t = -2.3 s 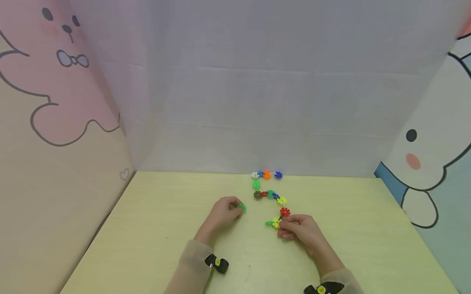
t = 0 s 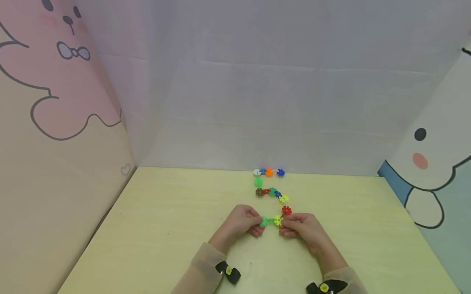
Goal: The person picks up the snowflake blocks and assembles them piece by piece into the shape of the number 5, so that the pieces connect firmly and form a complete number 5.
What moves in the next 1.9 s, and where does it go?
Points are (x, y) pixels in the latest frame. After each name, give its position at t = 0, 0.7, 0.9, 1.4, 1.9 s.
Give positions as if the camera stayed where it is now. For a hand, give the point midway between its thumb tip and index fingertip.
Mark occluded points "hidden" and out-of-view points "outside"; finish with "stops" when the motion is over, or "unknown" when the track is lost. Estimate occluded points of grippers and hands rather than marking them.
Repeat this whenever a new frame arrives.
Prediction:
left hand: (261, 221) (262, 221) (262, 221) (257, 213) (254, 191)

